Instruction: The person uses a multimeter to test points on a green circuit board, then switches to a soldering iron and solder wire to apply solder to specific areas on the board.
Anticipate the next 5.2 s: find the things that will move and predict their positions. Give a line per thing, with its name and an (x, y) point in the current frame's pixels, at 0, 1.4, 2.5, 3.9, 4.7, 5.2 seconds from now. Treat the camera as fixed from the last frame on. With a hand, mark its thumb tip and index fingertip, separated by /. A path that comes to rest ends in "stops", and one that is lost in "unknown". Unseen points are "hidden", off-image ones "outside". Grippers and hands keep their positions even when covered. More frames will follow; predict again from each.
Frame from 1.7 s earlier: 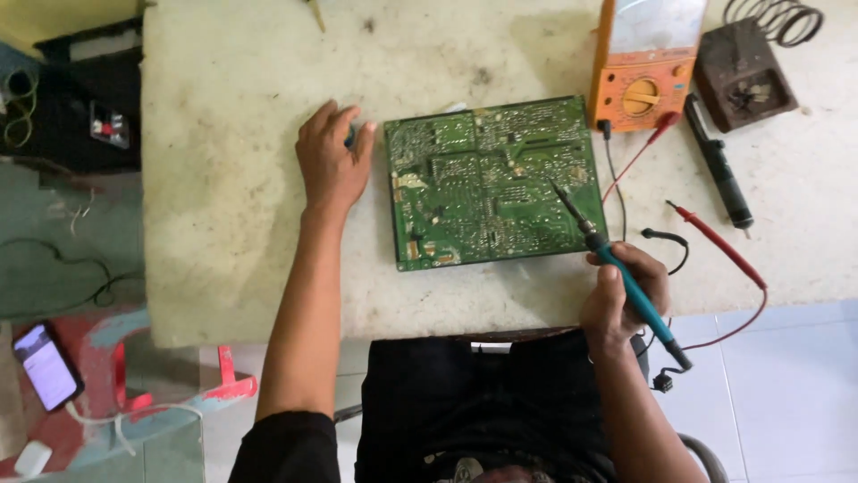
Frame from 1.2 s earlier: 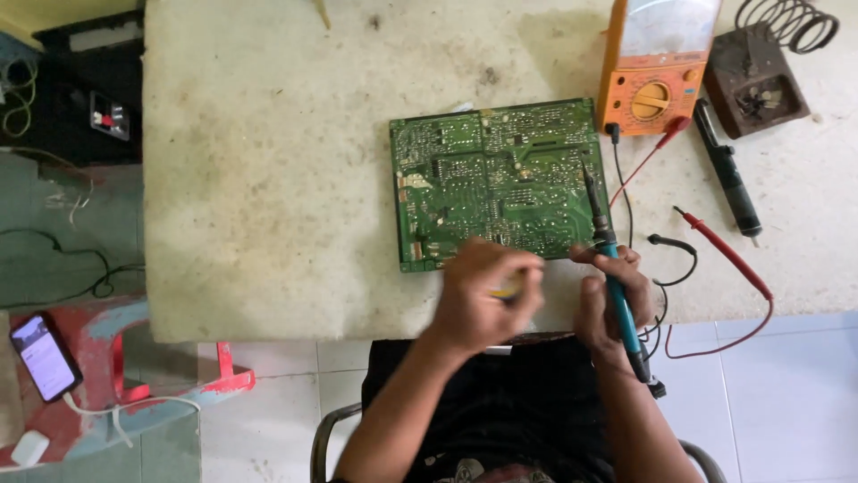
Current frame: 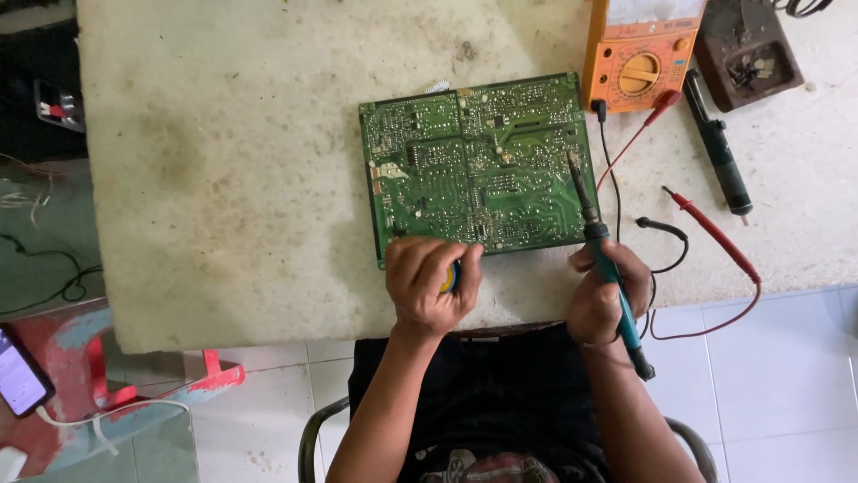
blue and yellow solder wire spool: (448, 276) (456, 255) (459, 251) (475, 244) stops
left hand: (476, 251)/(466, 250) (488, 228)/(474, 234) (490, 222)/(475, 232) (508, 218)/(492, 226) stops
right hand: (612, 286)/(597, 242) (596, 254)/(599, 248) (589, 254)/(592, 250) (602, 262)/(607, 254) stops

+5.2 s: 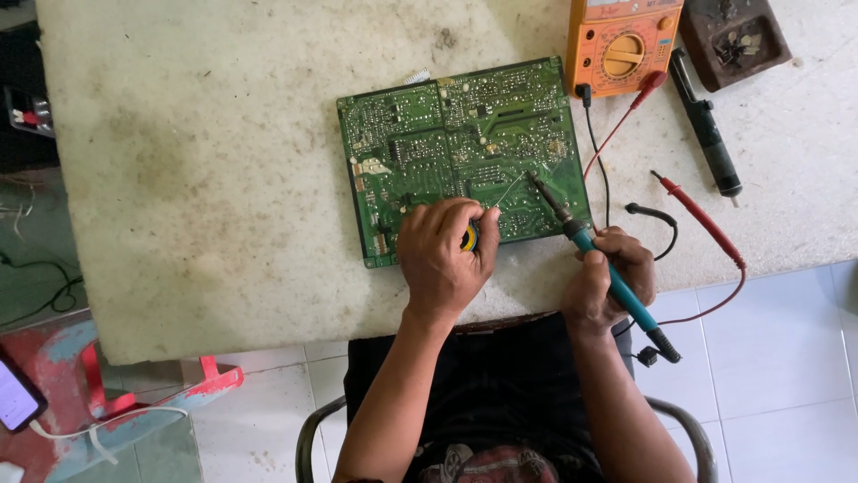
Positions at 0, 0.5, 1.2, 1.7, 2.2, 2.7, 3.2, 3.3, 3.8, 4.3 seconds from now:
teal soldering iron: (605, 270) (603, 268) (610, 289) (609, 288) (608, 287) (614, 291) stops
left hand: (496, 209)/(480, 218) (496, 205)/(480, 217) (498, 226)/(484, 234) stops
right hand: (595, 251)/(598, 245) (594, 250)/(596, 244) (604, 280)/(607, 272) (603, 277)/(606, 269) (598, 277)/(601, 269) (608, 282)/(613, 275) (605, 278)/(621, 278) (606, 278)/(622, 278) (607, 278)/(619, 277) (614, 287)/(619, 281)

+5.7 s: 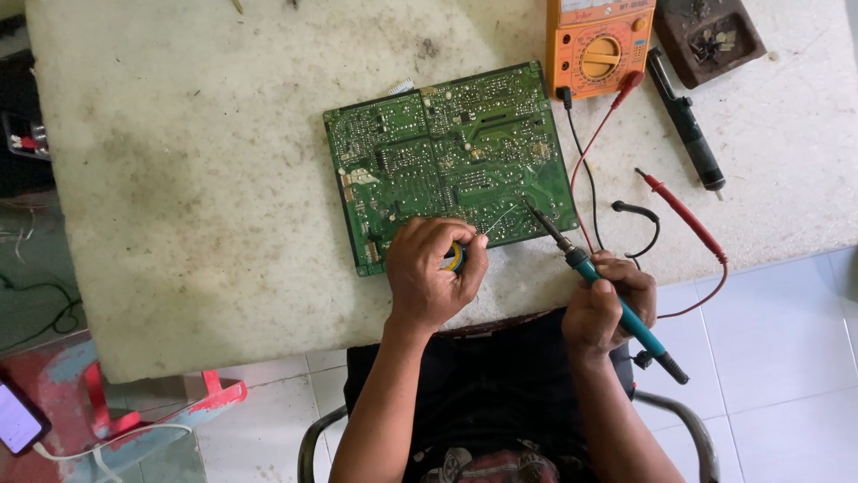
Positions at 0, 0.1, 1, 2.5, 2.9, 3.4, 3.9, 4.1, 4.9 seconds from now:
teal soldering iron: (607, 294) (606, 294) (599, 292) (597, 292) (592, 289) (591, 288) (586, 286) stops
blue and yellow solder wire spool: (450, 256) (449, 259) (448, 258) (442, 262) (442, 262) (441, 262) (434, 266) stops
left hand: (484, 236)/(473, 246) (478, 238)/(468, 250) (478, 238)/(468, 250) (467, 241)/(458, 255) (469, 242)/(459, 256) (465, 241)/(458, 256) (459, 244)/(450, 262) stops
right hand: (601, 287)/(606, 279) (597, 289)/(604, 280) (590, 285)/(600, 282) (592, 285)/(597, 277) (582, 280)/(584, 274) (581, 282)/(583, 272) (577, 283)/(577, 271) stops

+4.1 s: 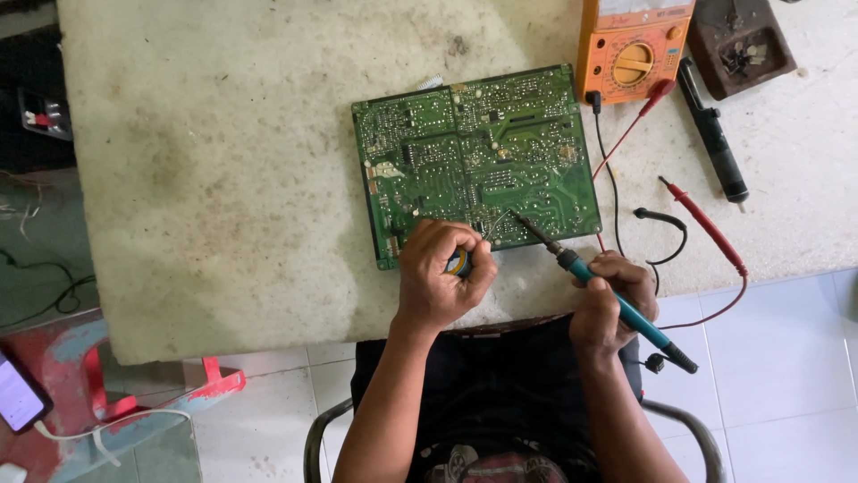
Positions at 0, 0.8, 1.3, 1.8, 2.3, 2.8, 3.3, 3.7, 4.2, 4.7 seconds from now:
teal soldering iron: (605, 291) (604, 291) (600, 291) (597, 290) (596, 290) (596, 289) (596, 289) (577, 287) (545, 271) (540, 267)
blue and yellow solder wire spool: (457, 262) (454, 264) (449, 267) (449, 265) (449, 265) (449, 264) (450, 261) (401, 265) stops
left hand: (484, 243)/(474, 259) (481, 243)/(471, 259) (476, 247)/(467, 263) (476, 244)/(466, 260) (476, 244)/(466, 260) (475, 244)/(467, 260) (476, 242)/(466, 260) (421, 240)/(417, 255) stops
right hand: (595, 285)/(596, 272) (596, 283)/(594, 272) (591, 283)/(591, 271) (588, 282)/(588, 270) (587, 280)/(587, 271) (587, 283)/(587, 272) (586, 282)/(587, 270) (567, 280)/(567, 268) (533, 261)/(538, 252) (526, 257)/(530, 250)

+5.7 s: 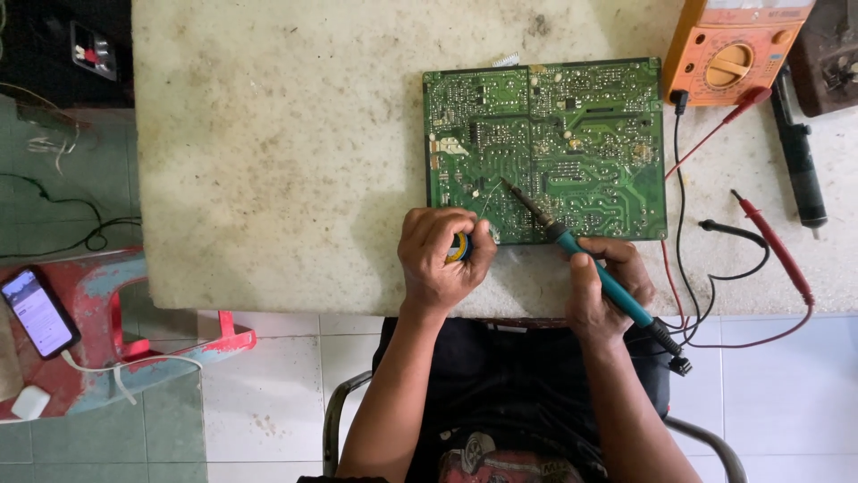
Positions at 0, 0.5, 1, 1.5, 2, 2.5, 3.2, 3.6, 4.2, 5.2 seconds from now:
teal soldering iron: (594, 267) (595, 269) (585, 265) (580, 264) (601, 283) (597, 282) (598, 283) (603, 286) (605, 270) (598, 268)
left hand: (482, 220)/(474, 234) (481, 222)/(473, 236) (476, 225)/(468, 239) (475, 225)/(469, 239) (478, 236)/(470, 252) (481, 235)/(471, 251) (480, 233)/(472, 249) (475, 234)/(467, 250) stops
right hand: (580, 255)/(584, 250) (579, 257)/(585, 251) (571, 256)/(578, 246) (566, 254)/(574, 246) (592, 270)/(592, 263) (586, 268)/(589, 261) (584, 269)/(588, 261) (587, 271)/(593, 264) (583, 260)/(586, 249) (575, 257)/(581, 247)

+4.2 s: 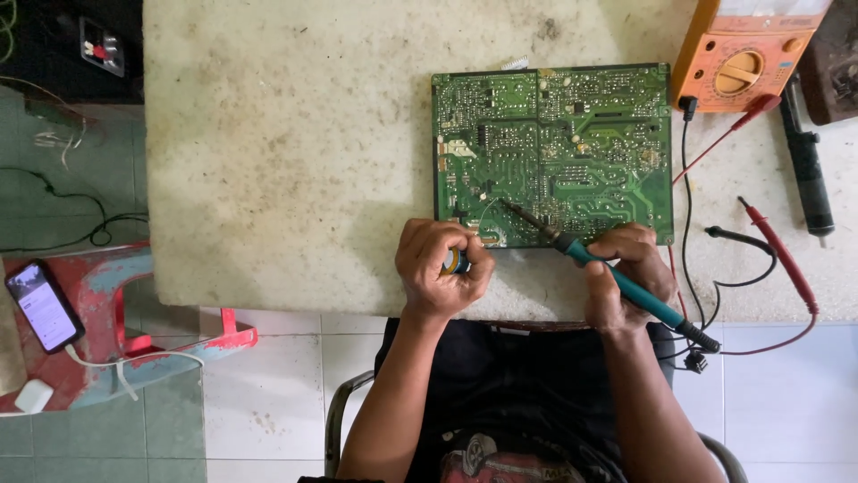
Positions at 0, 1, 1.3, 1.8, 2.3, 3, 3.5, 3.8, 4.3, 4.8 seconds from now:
teal soldering iron: (609, 274) (602, 272) (599, 273) (608, 273) (602, 261) (625, 220) (610, 223) (604, 219) (592, 208) (587, 206)
blue and yellow solder wire spool: (453, 262) (454, 260) (456, 262) (451, 257) (442, 214) (439, 182) (437, 202) (436, 203) (450, 194) (453, 192)
green circuit board: (552, 157) (552, 157) (552, 157) (552, 157) (552, 157) (559, 115) stops
left hand: (473, 238)/(468, 254) (474, 240)/(469, 256) (475, 240)/(469, 255) (470, 237)/(465, 250) (467, 191)/(463, 202) (465, 163)/(465, 171) (465, 175)/(453, 193) (464, 176)/(453, 192) (476, 163)/(467, 180) (480, 162)/(470, 180)
right hand: (587, 264)/(591, 253) (579, 261)/(585, 251) (575, 264)/(579, 256) (585, 265)/(587, 252) (588, 255)/(591, 242) (621, 211)/(616, 200) (593, 207)/(595, 201) (587, 200)/(590, 193) (572, 192)/(580, 181) (563, 191)/(573, 180)

